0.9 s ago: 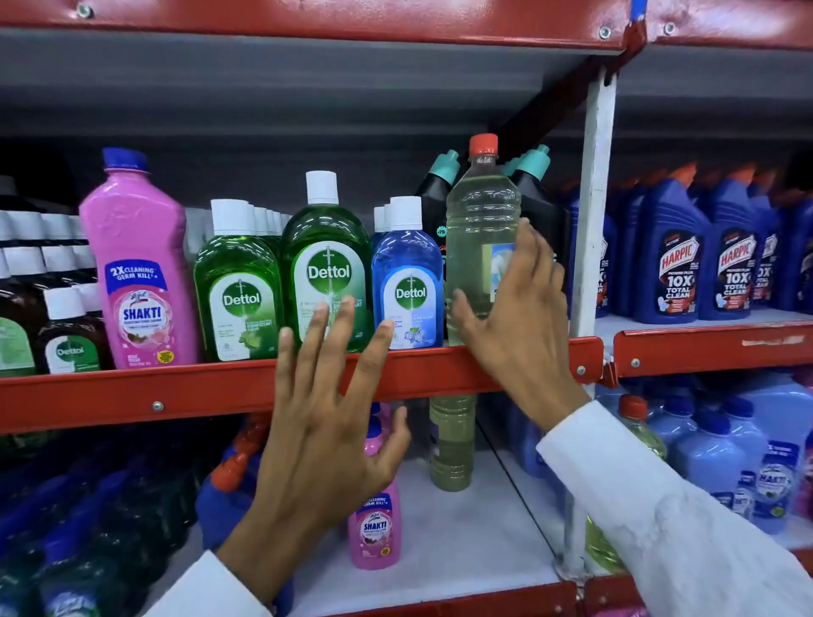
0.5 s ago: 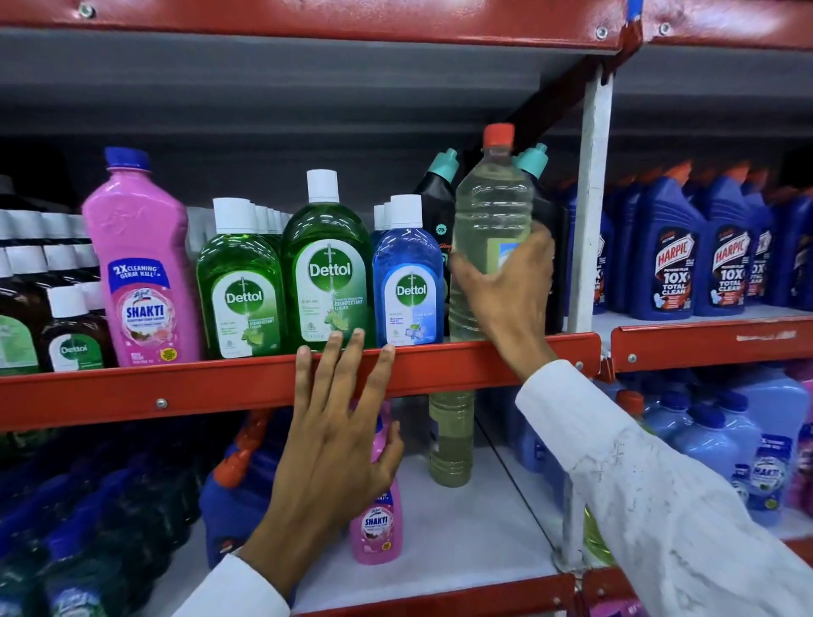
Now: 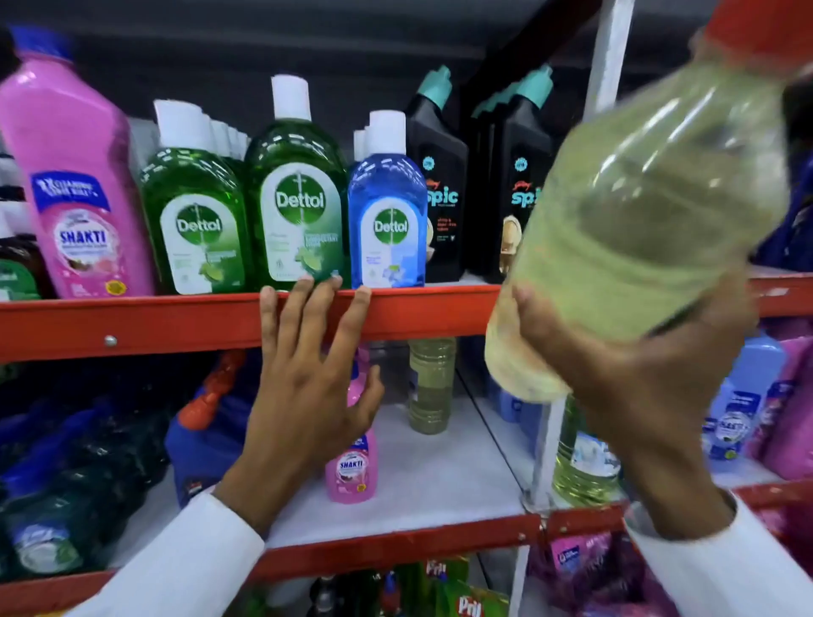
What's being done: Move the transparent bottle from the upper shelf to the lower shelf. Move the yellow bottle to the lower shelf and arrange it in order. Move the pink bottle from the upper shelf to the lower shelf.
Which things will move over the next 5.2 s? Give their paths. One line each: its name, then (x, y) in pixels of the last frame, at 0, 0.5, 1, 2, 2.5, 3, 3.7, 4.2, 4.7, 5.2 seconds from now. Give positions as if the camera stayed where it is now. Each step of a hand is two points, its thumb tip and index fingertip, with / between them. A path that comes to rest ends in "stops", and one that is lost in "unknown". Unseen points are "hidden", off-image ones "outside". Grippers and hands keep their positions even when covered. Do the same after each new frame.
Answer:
transparent bottle of pale liquid with red cap: (642, 223) (477, 446) (438, 396) (432, 385) stops
yellow liquid bottle with red cap: (587, 445) (587, 445) (587, 445) (609, 428) (679, 427) (500, 425) (451, 437) (442, 447) stops
pink Shakti bottle with blue cap: (71, 178) (71, 178) (71, 178) (71, 178) (71, 178) (71, 178) (71, 178) (71, 178) (62, 175) (5, 91)
left hand: (371, 361)/(354, 288) (361, 359)/(353, 288) (349, 366)/(357, 287) (368, 361)/(361, 293) (366, 360)/(361, 294) (356, 368)/(358, 293) (347, 371)/(357, 292) (187, 375)/(173, 320) (126, 374)/(112, 311) (109, 366)/(110, 307)
right hand: (515, 273)/(604, 225) (435, 461)/(486, 406) (409, 406)/(453, 377) (570, 452)/(620, 423) (596, 433)/(676, 417) (450, 452)/(504, 409) (415, 458)/(477, 409) (262, 312)/(294, 247) (7, 161)/(67, 40) outside

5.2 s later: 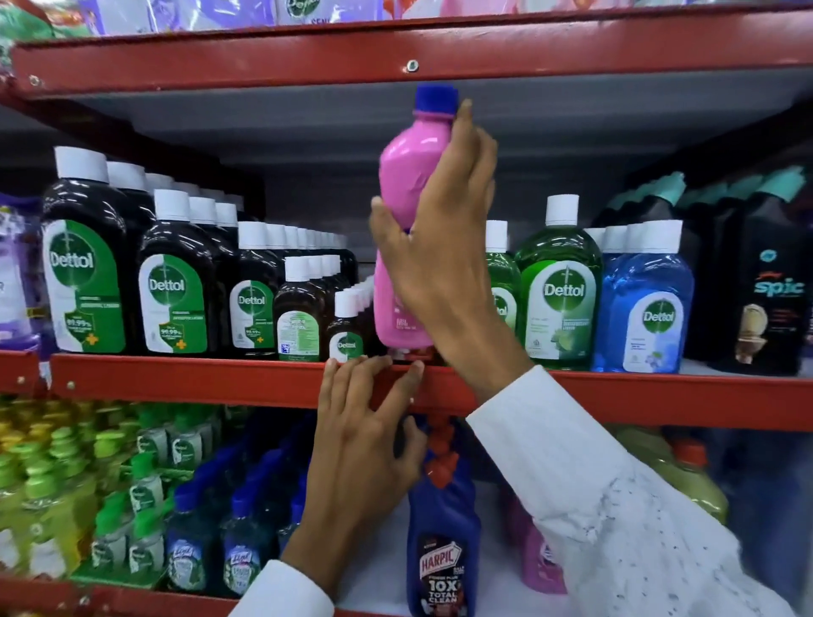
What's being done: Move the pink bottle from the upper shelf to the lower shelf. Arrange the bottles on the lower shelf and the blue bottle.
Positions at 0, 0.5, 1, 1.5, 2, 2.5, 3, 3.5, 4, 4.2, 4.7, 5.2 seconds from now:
yellow liquid bottle with red cap: (690, 496) (690, 496) (690, 496) (690, 496) (690, 496) (690, 496) (690, 496) (687, 535) stops
pink Shakti bottle with blue cap: (414, 223) (642, 452) (583, 535) (572, 543) (567, 542) (565, 539) (573, 543) stops
left hand: (407, 420)/(412, 371) (421, 403)/(407, 363) (435, 402)/(415, 367) (441, 423)/(414, 376) outside/(537, 565) (561, 614)/(534, 574) outside outside/(647, 558) (730, 615)/(650, 558) outside/(673, 570) (431, 595)/(396, 550) (443, 591)/(420, 550)
right hand: (378, 202)/(461, 110) (602, 436)/(683, 343) (551, 507)/(607, 461) (536, 533)/(587, 474) outside/(595, 573) (591, 613)/(587, 577) outside outside/(693, 565) outside/(695, 569) outside/(734, 577) outside/(483, 563) (473, 596)/(472, 555)

